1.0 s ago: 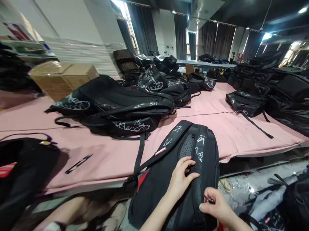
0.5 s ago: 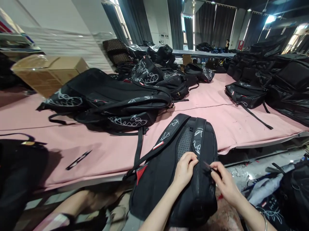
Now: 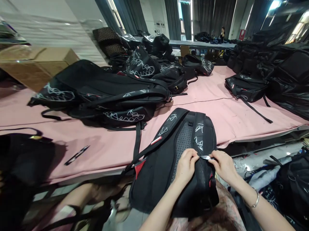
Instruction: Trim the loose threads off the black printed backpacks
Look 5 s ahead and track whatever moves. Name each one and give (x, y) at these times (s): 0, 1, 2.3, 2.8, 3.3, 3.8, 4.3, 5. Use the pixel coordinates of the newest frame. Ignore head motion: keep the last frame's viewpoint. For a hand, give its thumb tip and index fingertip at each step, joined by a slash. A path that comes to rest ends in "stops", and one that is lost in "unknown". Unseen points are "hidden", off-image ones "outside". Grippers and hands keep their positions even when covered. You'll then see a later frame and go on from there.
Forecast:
black backpack with white print: (176, 162) (176, 163) (170, 169) (171, 166) stops
thread snips with red ribbon: (208, 158) (227, 198) (203, 184) (215, 192) (205, 194) (208, 173) (202, 170) (202, 173)
left hand: (196, 156)/(198, 160) (198, 189)/(202, 183) (192, 186)/(192, 192) (180, 173)/(187, 179) (191, 162)/(189, 172) (186, 164)/(184, 168) (187, 165)/(184, 170) (188, 166)/(186, 171)
right hand: (211, 159)/(211, 160) (212, 206)/(214, 198) (209, 186)/(204, 182) (210, 195)/(206, 180) (205, 191)/(204, 196) (211, 175)/(207, 170) (209, 172)/(205, 170) (205, 173)/(204, 174)

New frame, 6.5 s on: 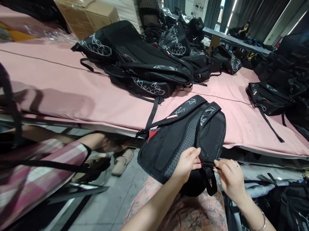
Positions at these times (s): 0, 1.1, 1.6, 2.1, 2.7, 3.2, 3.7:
black backpack with white print: (184, 144) (183, 143) (184, 144) (185, 145) (189, 144) stops
thread snips with red ribbon: (211, 164) (212, 185) (217, 177) (221, 169) (205, 163) (217, 158) (211, 153)
right hand: (218, 169)/(214, 164) (204, 180)/(209, 187) unknown

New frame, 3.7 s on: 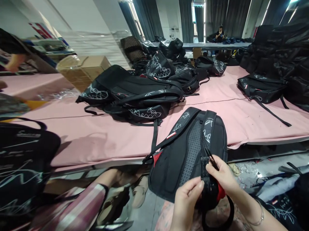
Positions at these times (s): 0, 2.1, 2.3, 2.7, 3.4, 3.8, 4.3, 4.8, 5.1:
black backpack with white print: (191, 157) (198, 116) (195, 121) (193, 123) (197, 122) (198, 122) (200, 127) (201, 132) (203, 132)
thread snips with red ribbon: (212, 160) (240, 135) (221, 141) (226, 143) (221, 142) (220, 140) (229, 139) (223, 113) (221, 112)
left hand: (205, 183)/(205, 179) (151, 131)/(145, 124) (172, 134)/(168, 126) (210, 133)/(209, 132) (208, 132)/(207, 138) (208, 132)/(208, 140) (205, 131)/(206, 127) (204, 92)/(205, 99) (205, 95)/(204, 102)
right hand: (207, 164)/(208, 164) (227, 127)/(234, 116) (212, 138)/(219, 125) (221, 143)/(219, 133) (227, 145)/(218, 155) (227, 142)/(218, 153) (233, 141)/(222, 146) (226, 122)/(225, 114) (223, 119)/(220, 109)

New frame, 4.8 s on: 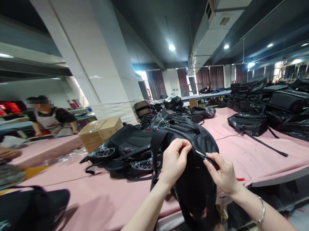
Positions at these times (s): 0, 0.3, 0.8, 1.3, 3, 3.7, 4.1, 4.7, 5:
thread snips with red ribbon: (204, 157) (202, 156) (215, 151) (206, 145) hidden (211, 145) (211, 147) (206, 151) (207, 150)
left hand: (189, 146)/(190, 149) (190, 147)/(190, 151) (196, 141)/(193, 138) (194, 134)/(194, 138) (177, 176)/(164, 160) (181, 161)/(184, 157) (195, 143)/(197, 144) (191, 142)/(194, 148) (193, 143)/(196, 149)
right hand: (207, 163)/(206, 157) (204, 161)/(201, 154) (210, 150)/(210, 150) (207, 149)/(207, 148) unknown

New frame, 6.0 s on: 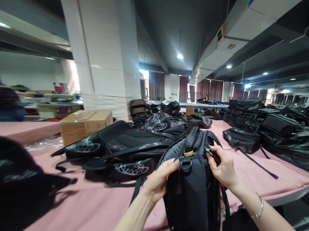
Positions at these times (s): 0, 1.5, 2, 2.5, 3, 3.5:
black backpack with white print: (192, 185) (205, 185) (201, 181) (198, 181) (199, 185) (198, 187)
thread snips with red ribbon: (211, 153) (220, 153) (225, 153) (205, 157) (210, 155) (210, 156)
left hand: (183, 163)/(186, 161) (204, 188)/(204, 180) (200, 166)/(196, 159) (187, 162)/(188, 159) (185, 156)/(188, 159) (188, 161)/(191, 165)
right hand: (210, 156)/(208, 151) (217, 156)/(216, 152) (222, 154)/(221, 152) (209, 163)/(206, 158) (207, 159)/(205, 157) (208, 160)/(205, 159)

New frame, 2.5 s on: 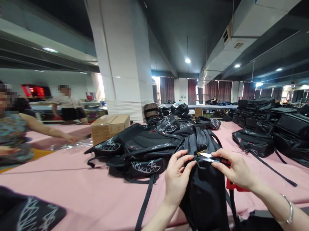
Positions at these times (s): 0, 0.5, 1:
left hand: (193, 162)/(194, 159) (191, 156)/(194, 159) (194, 161)/(197, 164)

